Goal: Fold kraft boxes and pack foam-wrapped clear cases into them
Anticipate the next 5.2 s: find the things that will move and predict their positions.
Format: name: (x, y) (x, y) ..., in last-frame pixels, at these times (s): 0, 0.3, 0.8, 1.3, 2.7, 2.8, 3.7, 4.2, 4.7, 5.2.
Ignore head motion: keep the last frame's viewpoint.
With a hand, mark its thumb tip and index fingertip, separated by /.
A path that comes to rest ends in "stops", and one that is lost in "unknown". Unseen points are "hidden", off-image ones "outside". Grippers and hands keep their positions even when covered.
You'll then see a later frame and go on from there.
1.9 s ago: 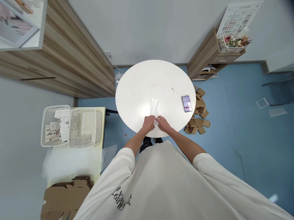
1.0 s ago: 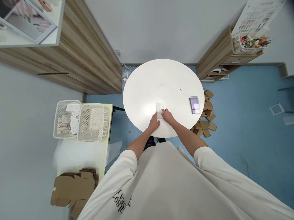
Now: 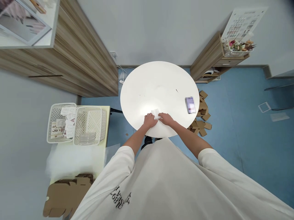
white foam-wrapped clear case: (156, 114) (155, 115) (155, 114) (145, 111) (137, 108) stops
brown kraft mailer box: (68, 196) (68, 196) (68, 196) (68, 196) (68, 196) (68, 196) (74, 194) (74, 193) (73, 192) (68, 195)
left hand: (156, 120)/(155, 119) (153, 120)/(153, 114) (154, 127)/(157, 118) (144, 122)/(146, 113) (144, 142)/(143, 133) (142, 147)/(141, 139) (87, 209)/(82, 205) (83, 215)/(80, 212) (84, 215)/(81, 209) outside/(74, 218)
right hand: (159, 119)/(159, 117) (159, 117)/(158, 115) (159, 115)/(160, 113) (150, 115)/(148, 111) (154, 136)/(151, 131) (151, 141)/(148, 136) (95, 193)/(91, 191) (85, 202)/(82, 200) (86, 200)/(82, 199) (79, 208)/(77, 206)

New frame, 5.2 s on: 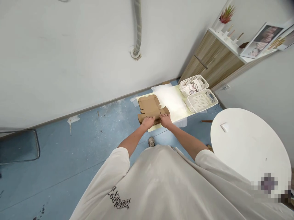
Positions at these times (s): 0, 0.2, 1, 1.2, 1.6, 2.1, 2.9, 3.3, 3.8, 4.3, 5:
brown kraft mailer box: (153, 108) (151, 106) (175, 92) (202, 102) (248, 136) (249, 153) (239, 149) stops
left hand: (152, 121)/(153, 120) (153, 119)/(153, 118) (175, 113)/(180, 104) (201, 121)/(209, 113) (244, 151)/(258, 149) (247, 159)/(252, 161) (237, 152)/(238, 153) (240, 151)/(240, 153) (239, 152)/(241, 154) stops
right hand: (161, 120)/(158, 118) (161, 117)/(158, 116) (185, 107)/(181, 101) (212, 118)/(209, 111) (258, 156)/(256, 146) (256, 171)/(254, 163) (244, 162)/(239, 160) (249, 160)/(245, 160) (259, 161)/(256, 157) (261, 164)/(257, 160) (245, 158)/(253, 156)

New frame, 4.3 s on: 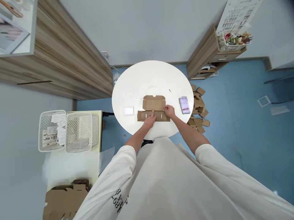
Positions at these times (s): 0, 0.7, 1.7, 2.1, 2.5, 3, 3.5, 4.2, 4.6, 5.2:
left hand: (151, 122)/(154, 119) (151, 122)/(154, 119) (142, 121)/(140, 113) (143, 121)/(145, 116) (148, 124)/(147, 114) (148, 124)/(150, 117) (148, 122)/(149, 117) (149, 122)/(148, 119) (148, 124)/(150, 113) (147, 121)/(150, 112)
right hand: (166, 109)/(163, 108) (157, 120)/(159, 110) (157, 122)/(159, 110) (157, 122)/(159, 110) (156, 122)/(159, 110) (157, 122)/(159, 110) (157, 121)/(159, 109) (157, 122)/(159, 110) (157, 122)/(159, 110) (166, 122)/(169, 113)

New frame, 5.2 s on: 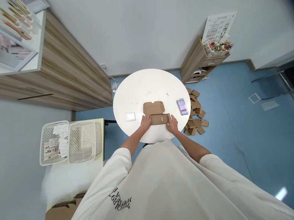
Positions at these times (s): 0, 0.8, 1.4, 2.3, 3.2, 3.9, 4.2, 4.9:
white foam-wrapped clear case: (130, 117) (130, 117) (130, 117) (130, 117) (130, 117) (132, 117) (148, 115) (159, 119)
left hand: (149, 125)/(151, 116) (150, 125)/(152, 116) (150, 125)/(151, 116) (151, 126)/(152, 117) (129, 117)/(124, 116) (132, 118)/(130, 118) (144, 116)/(144, 114) (154, 117)/(154, 114)
right hand: (168, 124)/(169, 115) (164, 121)/(162, 112) (163, 122)/(162, 122) (161, 122)/(161, 117) (160, 124)/(158, 115) (160, 124)/(158, 115) (160, 124)/(159, 115) (160, 124)/(159, 112)

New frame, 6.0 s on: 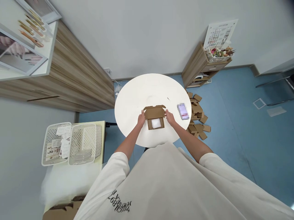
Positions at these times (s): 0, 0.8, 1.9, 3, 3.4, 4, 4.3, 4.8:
left hand: (145, 111)/(147, 114) (145, 113)/(147, 115) (146, 129)/(149, 125) (146, 117)/(145, 113) (145, 117)/(147, 113) (145, 117)/(147, 113) (146, 117)/(147, 113) (147, 124)/(146, 113)
right hand: (166, 110)/(163, 113) (164, 112)/(161, 113) (162, 128)/(160, 122) (163, 116)/(162, 112) (163, 115)/(161, 111) (163, 115)/(160, 111) (163, 115)/(160, 111) (159, 122)/(160, 112)

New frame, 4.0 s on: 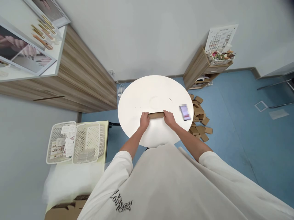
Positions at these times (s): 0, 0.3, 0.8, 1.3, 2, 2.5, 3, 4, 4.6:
brown kraft mailer box: (156, 115) (156, 115) (156, 115) (155, 117) (154, 121) (157, 120) (172, 115) (217, 112) (212, 113)
left hand: (148, 117)/(150, 114) (148, 117)/(150, 113) (150, 124)/(149, 113) (149, 123)/(149, 117) (149, 129)/(150, 124) (152, 128)/(153, 123) (167, 124)/(168, 119) (212, 118)/(212, 111) (207, 121)/(208, 114)
right hand: (166, 116)/(163, 111) (165, 115)/(163, 111) (162, 122)/(163, 112) (160, 122)/(162, 114) (160, 129)/(161, 122) (161, 128)/(164, 122) (176, 124)/(178, 117) (221, 123)/(222, 117) (215, 124)/(214, 120)

